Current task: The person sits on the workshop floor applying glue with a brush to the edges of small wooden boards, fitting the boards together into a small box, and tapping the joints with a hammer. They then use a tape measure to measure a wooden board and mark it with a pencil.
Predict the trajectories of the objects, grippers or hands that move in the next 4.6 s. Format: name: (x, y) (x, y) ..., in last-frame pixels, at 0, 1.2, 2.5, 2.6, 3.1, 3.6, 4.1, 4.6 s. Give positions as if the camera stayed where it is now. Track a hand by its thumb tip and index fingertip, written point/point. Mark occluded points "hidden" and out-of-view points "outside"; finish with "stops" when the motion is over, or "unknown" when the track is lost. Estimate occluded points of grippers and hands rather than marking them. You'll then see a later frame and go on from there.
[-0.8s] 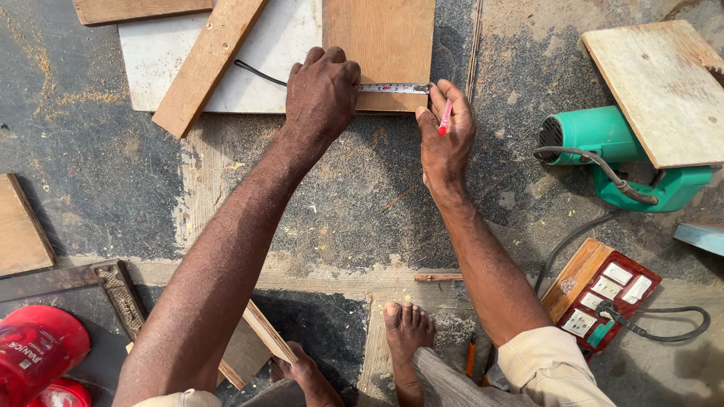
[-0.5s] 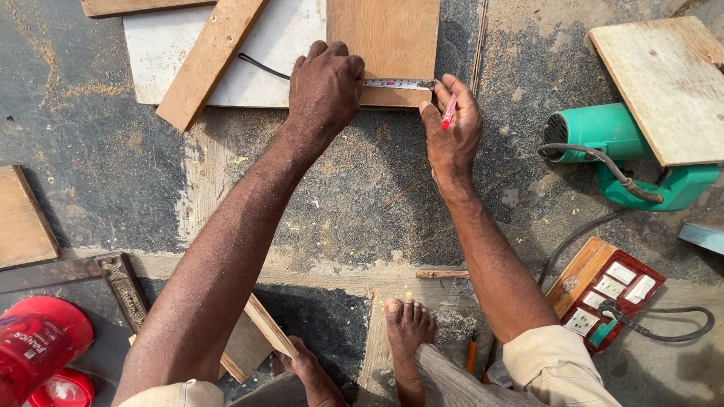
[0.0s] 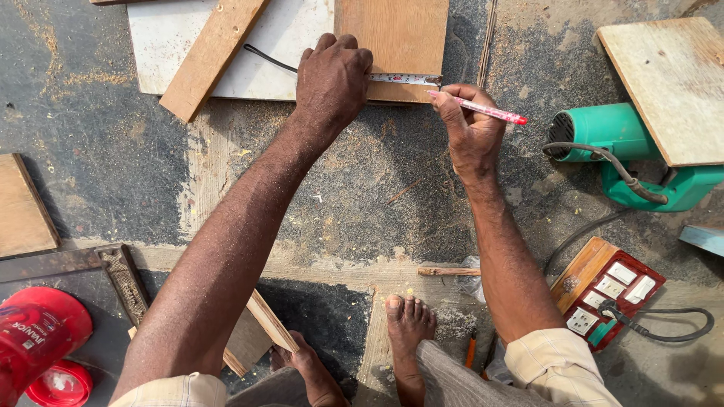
blue tape measure: (364, 78) (365, 78) (362, 3) (363, 2) (364, 1) (365, 1) (316, 103) (272, 195)
pink pencil with red cap: (478, 107) (469, 100) (494, 55) (488, 21) (476, 6) (476, 8) (448, 196) (426, 210)
long narrow wooden plank: (217, 47) (217, 47) (217, 47) (217, 47) (217, 47) (217, 47) (217, 47) (268, 56)
left hand: (364, 68)/(360, 74) (361, 71)/(360, 74) outside outside outside outside (339, 163)/(335, 135) (295, 21)/outside
right hand: (448, 97)/(444, 93) (434, 92)/(437, 87) (456, 44)/(453, 38) (451, 19)/(449, 12) (440, 9)/(440, 0) (440, 9)/(441, 1) (450, 170)/(462, 172) (430, 52)/(449, 25)

